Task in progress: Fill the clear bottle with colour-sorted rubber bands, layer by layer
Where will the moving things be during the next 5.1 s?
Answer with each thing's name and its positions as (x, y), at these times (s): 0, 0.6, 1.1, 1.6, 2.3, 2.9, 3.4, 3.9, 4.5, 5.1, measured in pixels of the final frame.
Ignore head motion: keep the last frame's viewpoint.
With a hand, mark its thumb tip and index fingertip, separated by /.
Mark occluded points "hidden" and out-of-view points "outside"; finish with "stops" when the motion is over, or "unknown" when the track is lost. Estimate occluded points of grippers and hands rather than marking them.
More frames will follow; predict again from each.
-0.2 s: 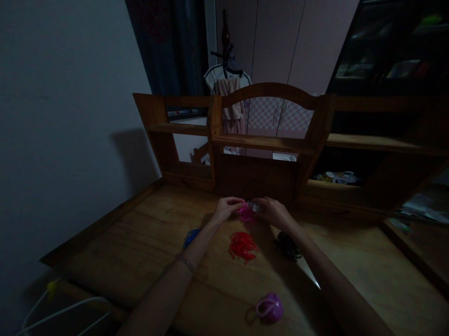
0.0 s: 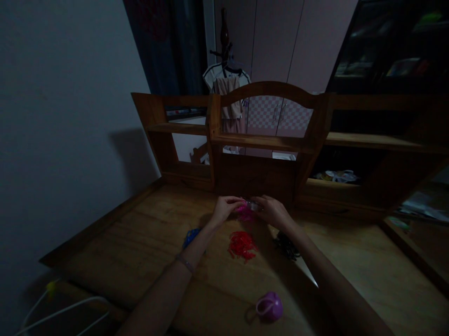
small clear bottle: (254, 206) (252, 207) (251, 206) (247, 207) (246, 207) (245, 208) (245, 207) (251, 200) (254, 197) (256, 196)
bunch of pink rubber bands: (243, 209) (242, 207) (241, 206) (241, 209) (240, 208) (243, 212) (252, 222) stops
left hand: (245, 203)/(244, 202) (242, 201)/(242, 197) (239, 201)/(243, 199) (240, 202)/(237, 197) (238, 199)/(243, 194) (239, 201)/(239, 190) (235, 195)/(236, 188) unknown
right hand: (256, 210)/(251, 199) (251, 211)/(247, 200) (251, 210)/(248, 199) (246, 213)/(244, 201) (246, 212)/(243, 200) (242, 216)/(240, 202) (244, 215)/(241, 202) (250, 208)/(249, 196) (253, 204)/(253, 190) (253, 203)/(254, 189)

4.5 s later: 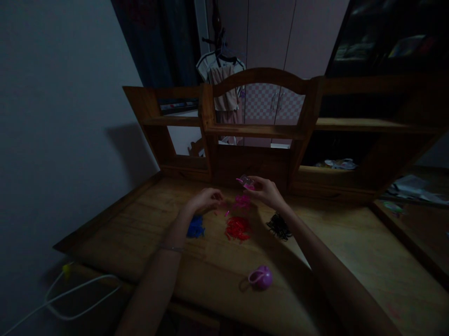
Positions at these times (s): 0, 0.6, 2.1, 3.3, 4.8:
small clear bottle: (248, 184) (249, 183) (246, 184) (242, 192) (247, 187)
bunch of pink rubber bands: (242, 201) (242, 201) (242, 201) (235, 191) (241, 202)
left hand: (219, 206)/(221, 202) (228, 208)/(230, 206) (231, 211)/(235, 207) (235, 188)/(234, 185) (233, 211)/(232, 198)
right hand: (247, 191)/(247, 178) (247, 190)/(248, 177) (244, 192)/(244, 179) (243, 200)/(239, 188) (245, 195)/(244, 182)

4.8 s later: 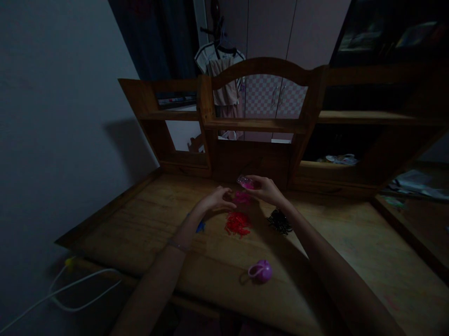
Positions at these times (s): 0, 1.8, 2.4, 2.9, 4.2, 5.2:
left hand: (233, 206)/(232, 194) (237, 201)/(243, 200) (238, 192)/(238, 191) (237, 186)/(236, 183) (237, 185)/(236, 184) (228, 176)/(230, 175)
right hand: (245, 191)/(245, 178) (247, 191)/(245, 177) (250, 191)/(246, 180) (244, 196)/(241, 185) (243, 196)/(240, 185) (245, 191)/(244, 180)

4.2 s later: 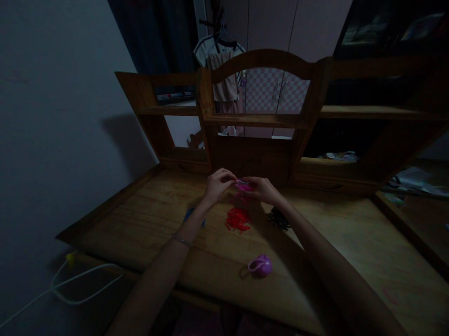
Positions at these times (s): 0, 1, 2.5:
small clear bottle: (245, 186) (246, 181) (256, 172)
bunch of pink rubber bands: (239, 186) (243, 195) (243, 195)
left hand: (237, 181)/(237, 180) (228, 172)/(230, 171) (232, 190)/(235, 189)
right hand: (244, 192)/(240, 182) (246, 187)/(245, 176) (257, 165)/(260, 163)

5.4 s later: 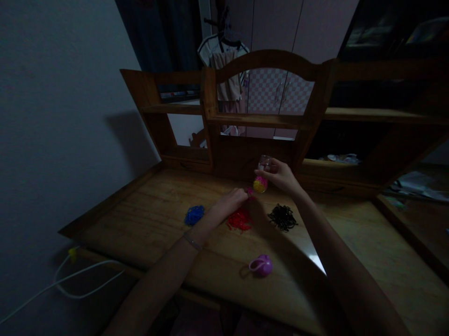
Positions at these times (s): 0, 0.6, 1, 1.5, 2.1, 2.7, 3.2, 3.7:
small clear bottle: (262, 175) (258, 180) (250, 187) stops
bunch of pink rubber bands: (250, 192) (245, 191) (243, 183) (244, 185) stops
left hand: (245, 201)/(249, 201) (240, 188)/(242, 186) (242, 182)/(243, 180) (243, 182)/(243, 182) (242, 178)/(243, 177) (239, 179)/(246, 179) (243, 180)/(245, 179) (243, 181)/(248, 174)
right hand: (258, 172)/(261, 166) (254, 185)/(253, 175) (248, 191)/(248, 183) (247, 193)/(247, 185) (245, 192)/(245, 182) (247, 191)/(248, 184) (247, 191)/(246, 182) (248, 190)/(246, 180)

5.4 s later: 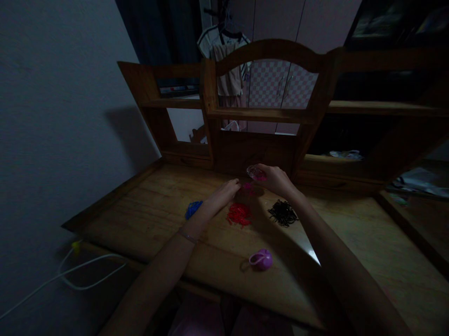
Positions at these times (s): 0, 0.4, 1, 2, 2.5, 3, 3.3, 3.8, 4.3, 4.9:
small clear bottle: (257, 174) (256, 174) (252, 179) (252, 179) (259, 174) (261, 171) (261, 171) (261, 173) (254, 181) (253, 184)
bunch of pink rubber bands: (246, 188) (245, 188) (241, 175) (248, 188) (248, 188) (247, 186) (246, 185) (246, 189) (241, 174) (246, 180)
right hand: (255, 179)/(253, 169) (254, 181)/(252, 170) (252, 183)/(249, 175) (253, 184)/(249, 174) (259, 180)/(255, 169) (260, 179)/(258, 166) (260, 179)/(258, 166) (261, 179)/(258, 169) (253, 186)/(250, 177) (250, 190)/(249, 180)

